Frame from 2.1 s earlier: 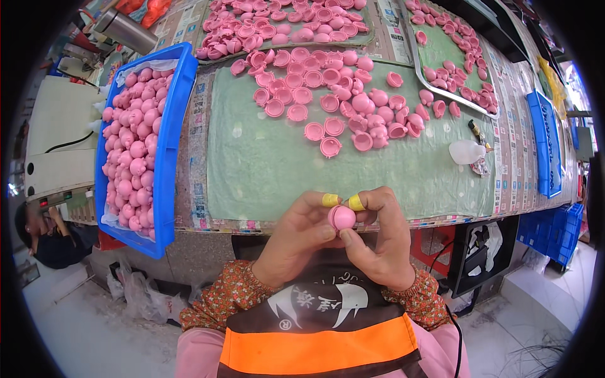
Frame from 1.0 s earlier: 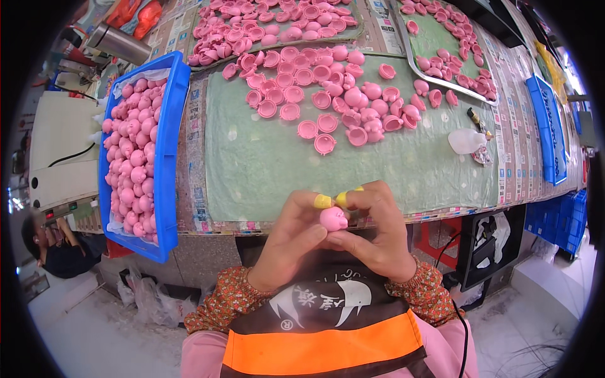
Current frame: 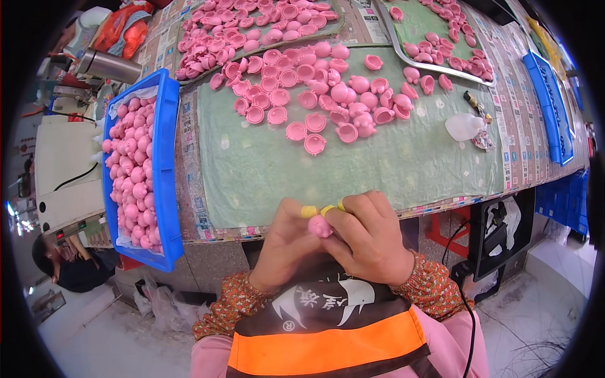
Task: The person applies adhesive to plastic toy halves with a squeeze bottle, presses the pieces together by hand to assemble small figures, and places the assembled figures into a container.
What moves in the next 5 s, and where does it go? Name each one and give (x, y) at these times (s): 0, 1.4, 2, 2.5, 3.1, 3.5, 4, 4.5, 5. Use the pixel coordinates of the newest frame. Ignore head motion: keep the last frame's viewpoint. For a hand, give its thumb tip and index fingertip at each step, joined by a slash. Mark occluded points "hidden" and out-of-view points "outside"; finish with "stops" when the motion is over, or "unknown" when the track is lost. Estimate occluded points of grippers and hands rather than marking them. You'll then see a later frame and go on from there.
pink plastic toy figure: (320, 226) (261, 214) (131, 161) hidden hidden hidden hidden hidden hidden
white glue squeeze bottle: (463, 127) (463, 127) (463, 127) (463, 127) (466, 150) (370, 196) (363, 204) (376, 237) (361, 252)
pink hollow toy half: (262, 101) (262, 101) (262, 101) (262, 101) (268, 149) (335, 203) (331, 219) (312, 208) (314, 212)
left hand: (316, 235)/(310, 213) (268, 225)/(261, 196) (132, 166)/(123, 154) (231, 145)/(229, 130) (264, 144)/(261, 138) (329, 201)/(333, 188) (320, 225)/(332, 204) (302, 217)/(325, 193) (304, 221)/(320, 193)
right hand: (330, 234)/(331, 215) (354, 225)/(351, 205) (427, 185)/(429, 171) (472, 144)/(492, 127) (458, 149)/(472, 132) (343, 210)/(364, 175) (346, 215)/(357, 188) (365, 249)/(381, 212) (350, 261)/(364, 243)

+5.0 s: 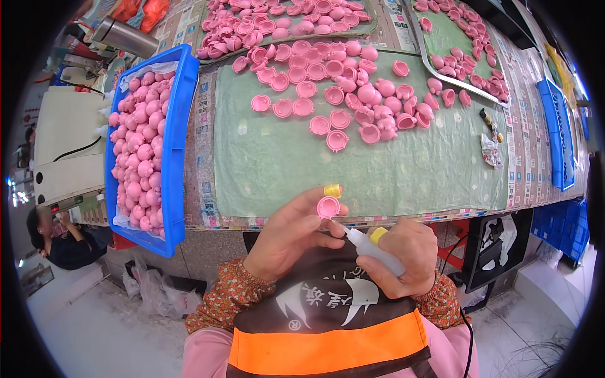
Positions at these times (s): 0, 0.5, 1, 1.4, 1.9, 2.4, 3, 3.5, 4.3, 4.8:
white glue squeeze bottle: (375, 252) (373, 252) (389, 245) (393, 241) (388, 241) (377, 245) (374, 244) (374, 246) (479, 152) (480, 152)
pink hollow toy half: (328, 208) (329, 211) (323, 214) (313, 206) (310, 202) (319, 206) (320, 207) (321, 208) (326, 205) (323, 203)
left hand: (319, 217)/(334, 190) (321, 219)/(336, 196) (314, 221)/(328, 200) (306, 217)/(318, 190) (296, 208)/(316, 185) (301, 204)/(324, 193) unknown
right hand: (361, 260)/(379, 244) (360, 258)/(372, 241) (369, 259)/(390, 228) (375, 257)/(395, 217) (372, 255)/(390, 221) (361, 256)/(378, 228) (356, 254)/(373, 230) (360, 256)/(374, 231) (473, 155)/(496, 139) (427, 137)/(430, 125)

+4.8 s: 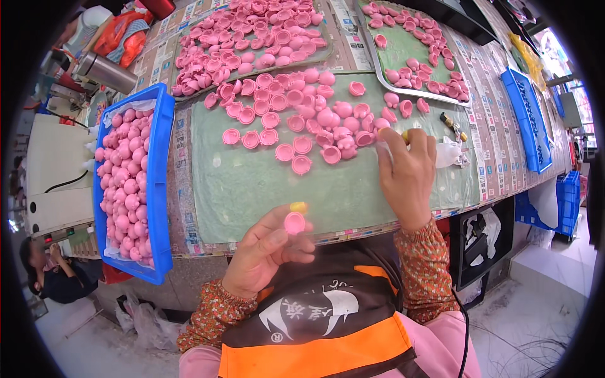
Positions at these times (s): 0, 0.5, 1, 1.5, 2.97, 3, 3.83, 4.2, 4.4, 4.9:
pink hollow toy half: (294, 223) (297, 224) (300, 222) (312, 230) (307, 240) (308, 241) (305, 245) (304, 252) (306, 250) (303, 242)
pink domed toy half: (383, 134) (366, 189) (358, 185) (322, 231) (312, 241) (313, 241) (311, 246) (310, 254) (312, 251) (305, 243)
left hand: (283, 231)/(298, 207) (283, 229)/(301, 208) (294, 233)/(299, 207) (307, 239)/(310, 212) (307, 252)/(304, 227) (307, 252)/(303, 227) (307, 253)/(298, 232) (306, 258)/(296, 242) (306, 258)/(296, 243) (307, 249)/(296, 232)
right hand: (389, 150)/(390, 138) (372, 192)/(377, 183) (365, 189)/(378, 183) (325, 240)/(336, 216) (316, 250)/(323, 224) (316, 250)/(321, 225) (318, 248)/(318, 232) (318, 257)/(319, 249) (319, 258)/(319, 252) (313, 250)/(317, 235)

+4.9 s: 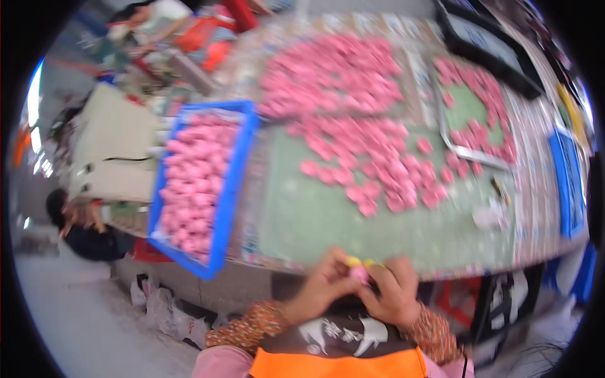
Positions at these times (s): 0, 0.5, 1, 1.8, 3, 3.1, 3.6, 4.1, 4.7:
white glue squeeze bottle: (489, 217) (489, 217) (489, 217) (489, 217) (491, 231) (478, 243) (405, 262) (399, 265) (389, 299)
pink hollow toy half: (326, 175) (326, 175) (326, 175) (326, 175) (350, 230) (359, 241) (378, 272) (359, 264) (352, 259)
left hand: (359, 282)/(354, 265) (365, 278)/(360, 266) (367, 277)/(361, 267) (232, 134)/(229, 125) (352, 231)/(358, 220) (360, 242)/(367, 232) (366, 269)/(372, 257) (352, 266)/(365, 251) (343, 261)/(358, 245)
right hand: (364, 284)/(371, 272) (368, 282)/(370, 269) (368, 283)/(375, 268) (404, 274)/(408, 265) (488, 230)/(497, 219) (473, 241)/(484, 224) (383, 264)/(399, 246) (385, 273)/(400, 251) (375, 308)/(392, 287)

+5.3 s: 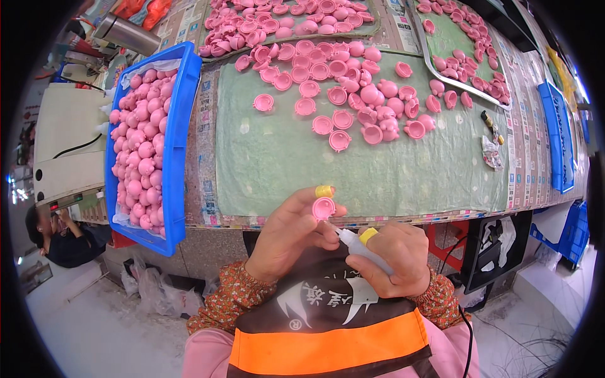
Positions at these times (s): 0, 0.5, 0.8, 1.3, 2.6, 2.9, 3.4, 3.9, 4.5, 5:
white glue squeeze bottle: (364, 251) (383, 243) (392, 238) (393, 241) (374, 246) (376, 248) (377, 248) (471, 162) (475, 153) (475, 153)
pink hollow toy half: (323, 209) (315, 213) (311, 213) (304, 211) (322, 213) (320, 212) stops
left hand: (313, 215)/(327, 191) (299, 212)/(325, 202) (297, 216)/(317, 202) (296, 216)/(306, 190) (303, 205)/(326, 203) (302, 207)/(324, 202) (306, 210)/(321, 200) (307, 210)/(324, 192) (309, 210)/(324, 189) (305, 212)/(319, 193)
right hand: (351, 260)/(366, 241) (363, 256)/(382, 224) (376, 251)/(393, 209) (376, 252)/(392, 212) (356, 257)/(371, 235) (359, 258)/(374, 236) (360, 256)/(374, 237) (461, 167)/(483, 147) (431, 161)/(446, 148) (383, 134)/(400, 120)

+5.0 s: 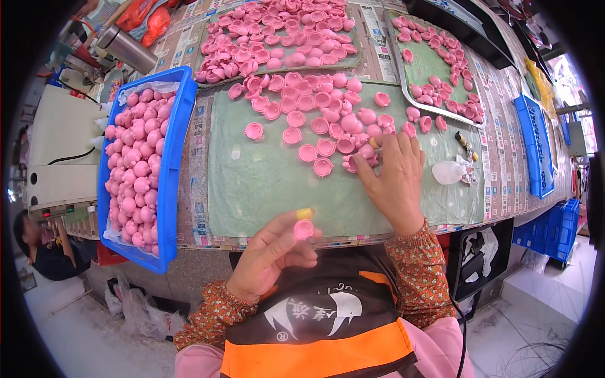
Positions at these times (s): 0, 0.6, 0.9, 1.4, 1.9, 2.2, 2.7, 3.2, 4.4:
pink hollow toy half: (303, 229) (312, 226) (322, 228) (330, 236) (331, 238) (334, 240) (334, 240) (334, 242) (320, 248)
pink domed toy half: (372, 160) (376, 196) (376, 197) (343, 236) (338, 238) (342, 240) (341, 240) (341, 241) (329, 248)
left hand: (292, 233)/(305, 215) (305, 233)/(316, 212) (316, 238)/(323, 214) (324, 243)/(330, 220) (326, 247)/(330, 224) (328, 247)/(333, 226) (328, 247)/(332, 226) (330, 255)/(329, 232) (322, 257)/(313, 237)
right hand: (363, 160)/(379, 146) (384, 209)/(392, 190) (380, 204)/(389, 188) (343, 251)/(354, 227) (338, 252)/(350, 230) (341, 255)/(352, 231) (342, 253)/(352, 230) (341, 256)/(351, 236) (331, 257)/(337, 241)

